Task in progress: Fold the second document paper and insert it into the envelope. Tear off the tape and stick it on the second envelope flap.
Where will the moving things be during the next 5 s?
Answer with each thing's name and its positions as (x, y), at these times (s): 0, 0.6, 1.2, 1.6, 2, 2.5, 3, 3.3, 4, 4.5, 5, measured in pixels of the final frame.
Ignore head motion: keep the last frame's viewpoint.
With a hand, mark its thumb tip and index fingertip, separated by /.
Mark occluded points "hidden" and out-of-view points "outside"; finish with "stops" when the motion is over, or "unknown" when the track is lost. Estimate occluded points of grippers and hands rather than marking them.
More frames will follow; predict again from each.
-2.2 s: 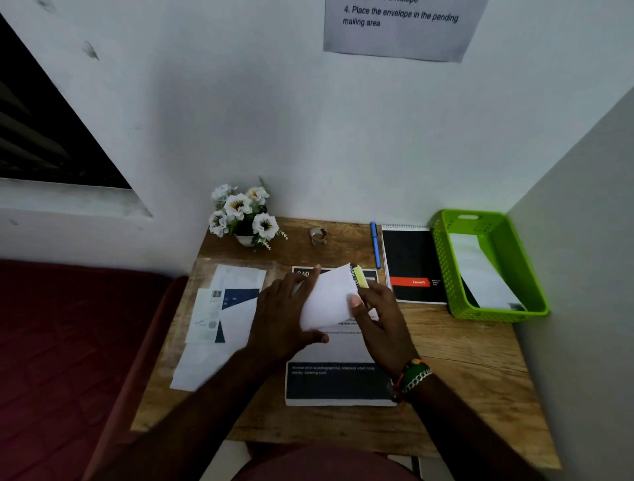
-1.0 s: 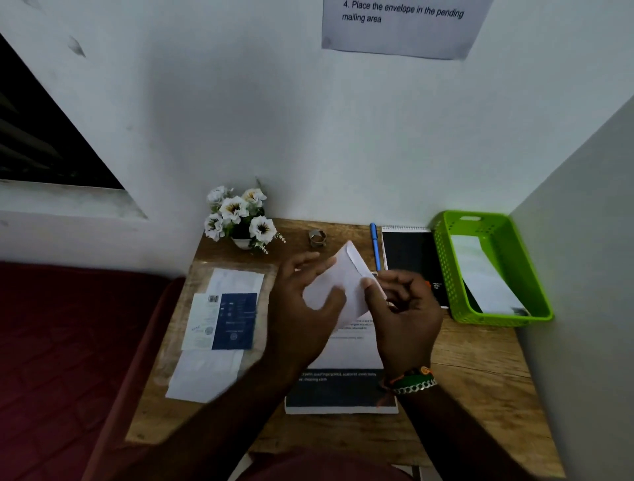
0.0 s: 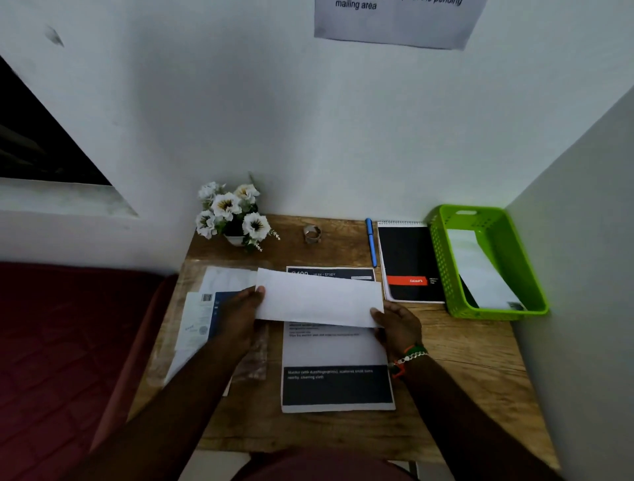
small tape roll: (312, 234) (312, 234) (312, 234) (311, 231) (312, 236) (318, 258) (316, 267) (318, 270) (320, 276) (310, 242) (311, 241)
small stamp-like piece of tape: hidden hidden hidden hidden hidden hidden hidden hidden (358, 271) (367, 314) (365, 294)
left hand: (264, 289)/(265, 288) (300, 321)/(295, 286) (307, 315)/(299, 287) (310, 251)/(300, 224) (319, 246)/(314, 234) (329, 270)/(318, 252) (327, 278)/(320, 258) (328, 287)/(324, 261) (329, 295)/(320, 271) (316, 257)/(315, 241) (353, 291)/(354, 286)
right hand: (371, 312)/(377, 305) (361, 315)/(364, 298) (351, 303)/(353, 292) (323, 247)/(327, 240) (320, 245)/(321, 243) (329, 266)/(332, 265) (332, 270)/(333, 271) (337, 273)/(337, 273) (369, 267)/(367, 269) (371, 315)/(374, 301) (372, 301)/(371, 298)

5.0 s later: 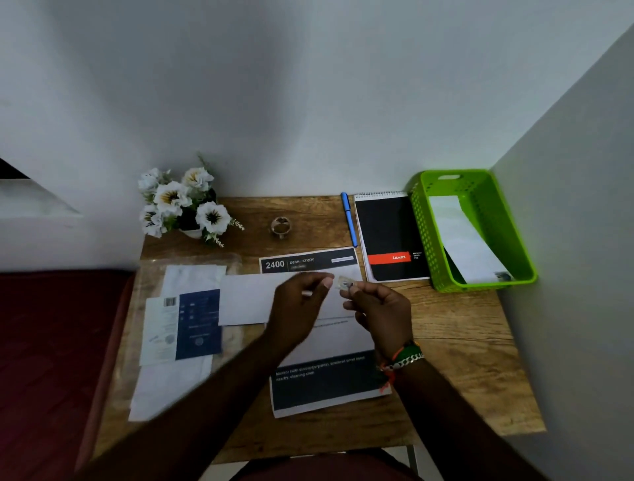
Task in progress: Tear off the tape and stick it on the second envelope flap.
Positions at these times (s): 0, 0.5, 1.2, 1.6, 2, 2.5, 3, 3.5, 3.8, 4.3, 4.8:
white envelope: (277, 298) (277, 298) (288, 318) stops
small stamp-like piece of tape: (344, 284) (345, 293) (357, 304) (345, 290) (345, 291) (346, 290) (346, 290) (346, 290) hidden hidden hidden
left hand: (330, 282)/(332, 275) (343, 288)/(342, 294) (328, 323)/(316, 284) (342, 320)/(330, 282) (341, 319)/(334, 280) (342, 320)/(338, 279) (342, 321)/(339, 280) (342, 319)/(334, 277) (344, 315)/(334, 278) (344, 317)/(334, 278) (340, 313)/(333, 278)
right hand: (352, 290)/(351, 287) (348, 289)/(347, 291) (360, 308)/(360, 307) (347, 291)/(349, 293) (346, 291)/(351, 293) (344, 290)/(350, 293) (343, 290)/(352, 294) (357, 300)/(363, 302) (337, 309)/(344, 287) (340, 307)/(344, 291) (338, 304)/(347, 278)

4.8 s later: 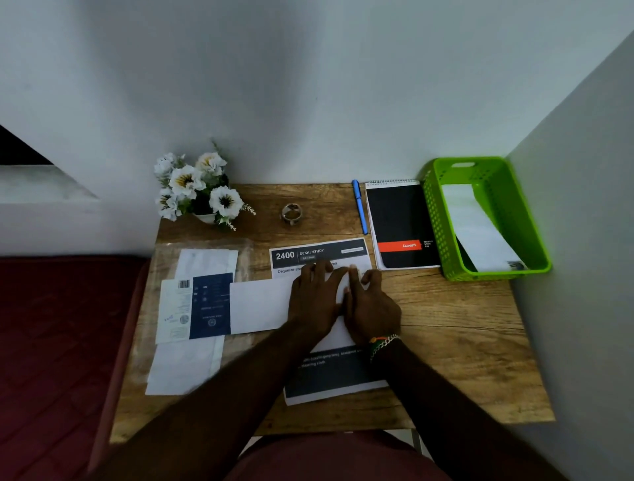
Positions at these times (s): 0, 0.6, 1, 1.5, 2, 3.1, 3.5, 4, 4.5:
white envelope: (295, 301) (296, 302) (295, 302) (295, 302) (296, 301) (299, 297) (299, 299) (303, 300) (348, 271)
small stamp-like piece of tape: hidden (355, 277) (355, 276) (356, 277) (357, 275) (356, 277) (356, 278) (356, 278) (420, 273)
left hand: (349, 299)/(343, 264) (353, 305)/(344, 264) (354, 303)/(343, 264) (352, 304)/(343, 264) (351, 300)/(341, 264) (346, 295)/(342, 264) (341, 299)/(327, 262) (253, 306)/(232, 286) (286, 251)/(277, 240)
right hand: (347, 289)/(356, 265) (361, 297)/(362, 288) (352, 297)/(351, 281) (356, 301)/(355, 284) (345, 292)/(350, 270) (347, 285)/(362, 262) (370, 298)/(368, 278) (360, 294)/(368, 283) (419, 293)/(421, 291)

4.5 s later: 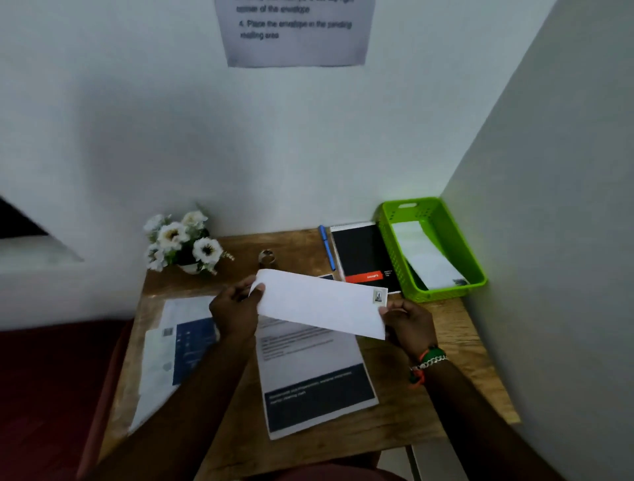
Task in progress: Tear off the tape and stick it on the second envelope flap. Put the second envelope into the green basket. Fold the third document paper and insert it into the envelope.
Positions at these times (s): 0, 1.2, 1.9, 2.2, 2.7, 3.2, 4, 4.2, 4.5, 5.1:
white envelope: (320, 303) (438, 258) stops
small stamp-like piece of tape: (379, 296) (476, 284) (472, 279) stops
left hand: (262, 287)/(253, 278) (416, 278)/(402, 266) (414, 277)/(403, 267) (410, 288)/(403, 278) (283, 319)/(268, 297) (277, 337)/(266, 280) (288, 334)/(277, 324) (290, 336)/(284, 315) (305, 350)/(288, 316) (300, 351)/(288, 309)
right hand: (382, 314)/(382, 311) (460, 289)/(465, 293) (454, 279)/(476, 289) (466, 292)/(473, 299) (347, 328)/(346, 321) (317, 314)/(315, 270) (312, 335)/(321, 320) (312, 333)/(318, 324) (293, 342)/(294, 319) (321, 337)/(322, 313)

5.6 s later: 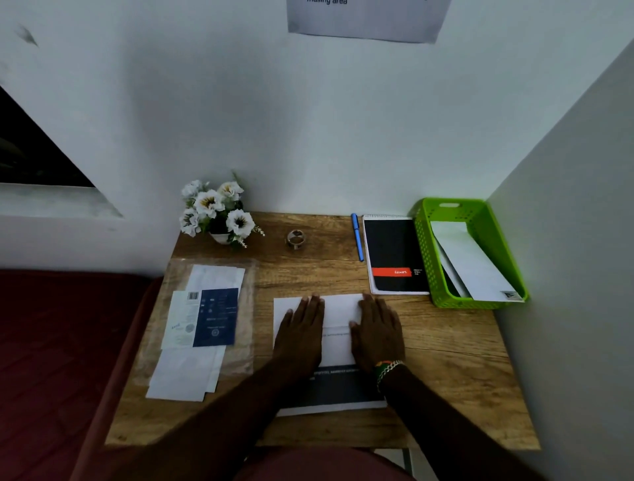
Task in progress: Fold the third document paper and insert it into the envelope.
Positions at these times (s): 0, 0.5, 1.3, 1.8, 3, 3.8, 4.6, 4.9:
printed document sheet with dark bands: (330, 350) (332, 350) (328, 354) (322, 357) (343, 342) (322, 334) (323, 330) (327, 330)
left hand: (312, 346)/(317, 296) (328, 331)/(314, 294) (327, 325)/(318, 292) (324, 299)/(322, 299) (284, 289)/(281, 291) (291, 311)/(293, 303) (320, 329)/(308, 294) (320, 330)/(309, 293)
right hand: (354, 319)/(364, 297) (352, 322)/(362, 298) (340, 310)/(344, 290) (340, 300)/(342, 301) (364, 293)/(366, 293) (357, 321)/(354, 316) (331, 327)/(334, 299) (354, 322)/(359, 299)

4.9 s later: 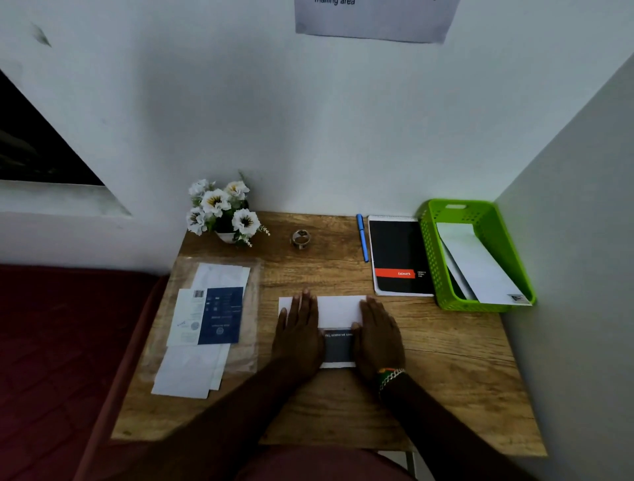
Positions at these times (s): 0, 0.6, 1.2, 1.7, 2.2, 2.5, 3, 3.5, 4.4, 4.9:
printed document sheet with dark bands: (331, 330) (326, 330) (329, 337) (329, 331) (333, 326) (318, 324) (329, 311) stops
left hand: (324, 330)/(313, 293) (314, 321)/(291, 289) (324, 332)/(321, 300) (310, 296)/(310, 295) (303, 291)/(304, 294) (281, 290)/(284, 292) (297, 300)/(299, 299) (328, 334)/(321, 296) (342, 326)/(332, 294) (323, 325)/(298, 290)
right hand: (358, 322)/(363, 300) (346, 322)/(347, 297) (340, 309)/(341, 296) (346, 297)/(345, 296) (352, 294)/(348, 296) (378, 295)/(375, 295) (364, 304)/(361, 299) (338, 336)/(342, 311) (336, 318)/(340, 294) (356, 321)/(363, 295)

